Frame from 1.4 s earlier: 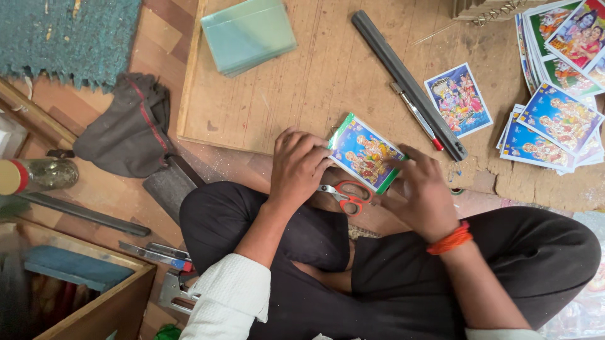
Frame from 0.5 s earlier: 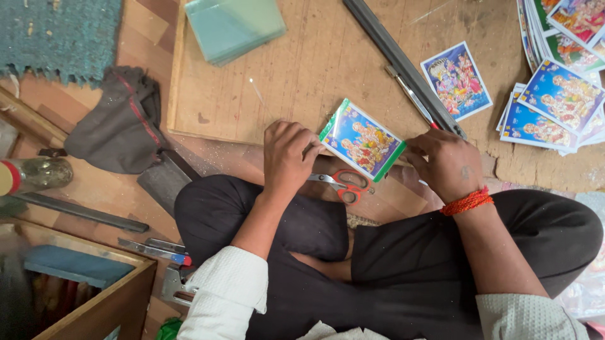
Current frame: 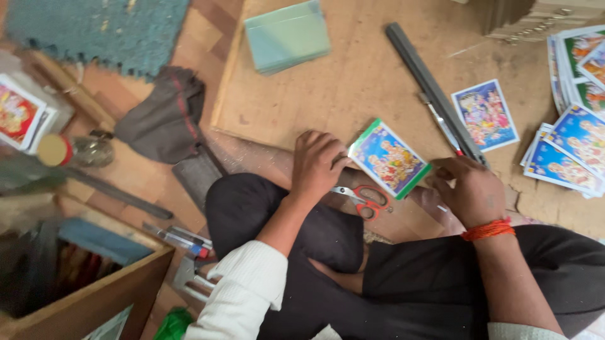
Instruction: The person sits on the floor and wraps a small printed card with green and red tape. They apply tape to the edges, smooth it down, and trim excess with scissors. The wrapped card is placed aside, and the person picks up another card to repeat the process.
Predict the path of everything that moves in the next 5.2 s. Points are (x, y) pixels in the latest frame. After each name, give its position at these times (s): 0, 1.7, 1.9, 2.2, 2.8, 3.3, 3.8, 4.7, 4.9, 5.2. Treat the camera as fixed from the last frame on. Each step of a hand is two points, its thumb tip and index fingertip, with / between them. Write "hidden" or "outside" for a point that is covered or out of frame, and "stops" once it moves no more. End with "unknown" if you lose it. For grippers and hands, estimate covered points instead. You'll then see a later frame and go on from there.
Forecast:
red dotted tape roll: hidden hidden hidden (302, 269) (401, 311) (419, 307) (440, 307) outside outside outside
left hand: (352, 157)/(345, 150) outside outside (302, 279)/(294, 243) (393, 331)/(398, 291) (423, 338)/(417, 287) outside/(445, 339) outside outside outside
right hand: (435, 178)/(434, 161) (429, 170)/(418, 151) (458, 173)/(466, 154) (376, 274)/(366, 248) (409, 326)/(399, 305) (433, 318)/(416, 297) (434, 334)/(439, 305) (483, 323)/(446, 339) (487, 322)/outside (497, 329)/outside

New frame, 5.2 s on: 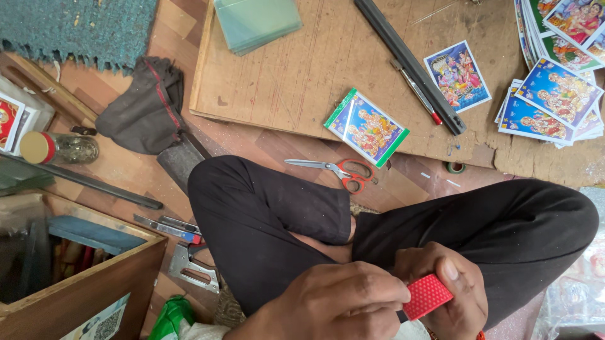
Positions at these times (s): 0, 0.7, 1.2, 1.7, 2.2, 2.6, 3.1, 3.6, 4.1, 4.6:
red dotted tape roll: (426, 297) (419, 293) (422, 295) (417, 292) (411, 280) (421, 290) (433, 298) (431, 297) (427, 295) (426, 295)
left hand: (391, 320)/(387, 314) (381, 319)/(368, 312) (382, 313)/(380, 308) (366, 312)/(375, 286) (385, 301)/(388, 267) (399, 287)/(393, 279) (411, 323)/(401, 314) (410, 319)/(395, 318) (401, 320)/(385, 318) (405, 309)/(384, 316)
right hand: (454, 265)/(418, 286) (451, 265)/(412, 282) (454, 269)/(416, 285) (445, 266)/(409, 276) (432, 241)/(408, 267) (434, 242)/(421, 278) (455, 261)/(431, 289) (458, 265)/(427, 288) (455, 262)/(422, 285) (455, 265)/(421, 286)

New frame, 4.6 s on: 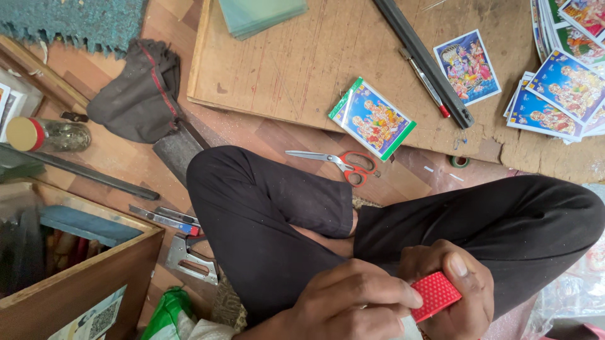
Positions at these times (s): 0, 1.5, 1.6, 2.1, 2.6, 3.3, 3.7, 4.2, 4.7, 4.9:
red dotted tape roll: (434, 297) (419, 287) (416, 290) (416, 282) (383, 243) (397, 232) (388, 237) (395, 250) (407, 199) (414, 182)
left hand: (415, 312)/(395, 321) (390, 310)/(381, 305) (391, 305)/(385, 302) (401, 299)/(397, 287) (373, 235)/(363, 230) (367, 217)/(354, 199) (358, 220)/(345, 199) (357, 224)/(331, 220) (383, 177)/(372, 171) (397, 154)/(393, 144)
right hand: (462, 264)/(426, 284) (437, 258)/(407, 274) (433, 252)/(406, 274) (427, 242)/(410, 271) (418, 235)/(392, 220) (375, 235)/(387, 214) (362, 239)/(363, 239) (364, 248)/(372, 241) (392, 193)/(413, 184) (399, 192)/(412, 172)

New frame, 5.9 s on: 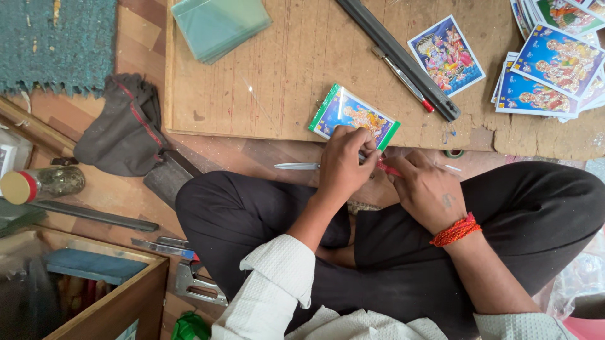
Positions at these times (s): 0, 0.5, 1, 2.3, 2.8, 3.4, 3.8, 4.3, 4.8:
red dotted tape roll: (392, 170) (391, 169) (389, 170) (418, 167) (418, 167) (414, 170) (414, 170) (402, 178) (380, 196)
left hand: (376, 153)/(367, 150) (378, 151)/(368, 147) (377, 147)/(369, 145) (381, 141)/(372, 132) (353, 166)/(352, 158) (292, 176)/(291, 171) (275, 171)/(272, 166) (194, 156)/(186, 146) (364, 195)/(365, 192)
right hand: (392, 177)/(387, 161) (393, 175)/(382, 158) (393, 176)/(384, 160) (413, 173)/(417, 145) (413, 170)/(418, 143) (409, 172)/(415, 146) (410, 172)/(415, 146) (398, 183)/(400, 159) (381, 204)/(377, 182)

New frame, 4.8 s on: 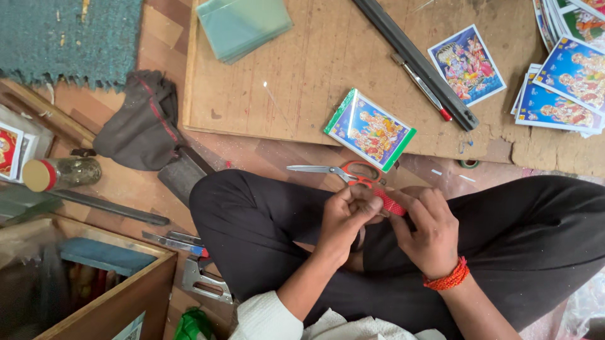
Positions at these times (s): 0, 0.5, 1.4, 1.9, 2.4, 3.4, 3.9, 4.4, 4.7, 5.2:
red dotted tape roll: (392, 205) (317, 170) (326, 158) (325, 157) (347, 193) (387, 192) (387, 191) (391, 180) (390, 180) (385, 187)
left hand: (375, 203)/(377, 200) (332, 166)/(315, 170) (329, 143)/(318, 132) (329, 143)/(315, 139) (340, 186)/(328, 186) (314, 128)/(311, 132) stops
right hand: (393, 213)/(391, 190) (385, 191)/(402, 160) (382, 175)/(378, 149) (377, 175)/(379, 148) (363, 213)/(383, 177) (386, 201)/(381, 178) (387, 201)/(380, 176) stops

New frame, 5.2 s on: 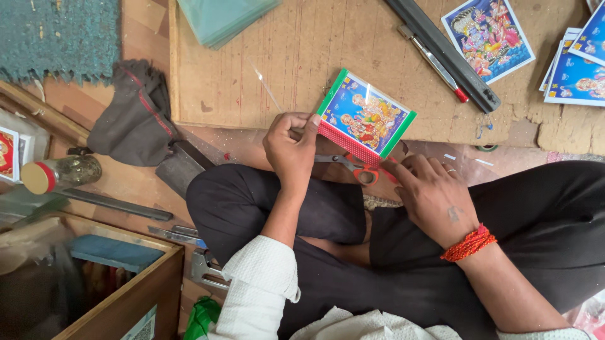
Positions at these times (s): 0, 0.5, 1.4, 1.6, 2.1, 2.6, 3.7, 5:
deity card with green taped edges: (365, 115) (358, 114) (360, 114) (362, 116) (361, 125) (361, 126) (365, 121) (422, 226)
red dotted tape roll: (392, 178) (385, 167) (387, 172) hidden hidden hidden hidden (417, 199)
left hand: (316, 115)/(310, 121) (315, 115)/(309, 122) (314, 113)/(275, 75) (321, 115)/(315, 83) (326, 148)/(322, 133) (323, 144)/(326, 134) (311, 145)/(325, 132) (435, 197)/(426, 187)
right hand: (398, 190)/(386, 161) (382, 155)/(374, 131) (390, 155)/(372, 133) (384, 156)/(374, 134) (380, 160)/(374, 141) (378, 163)/(375, 138) (318, 150)/(352, 116) (430, 240)/(443, 233)

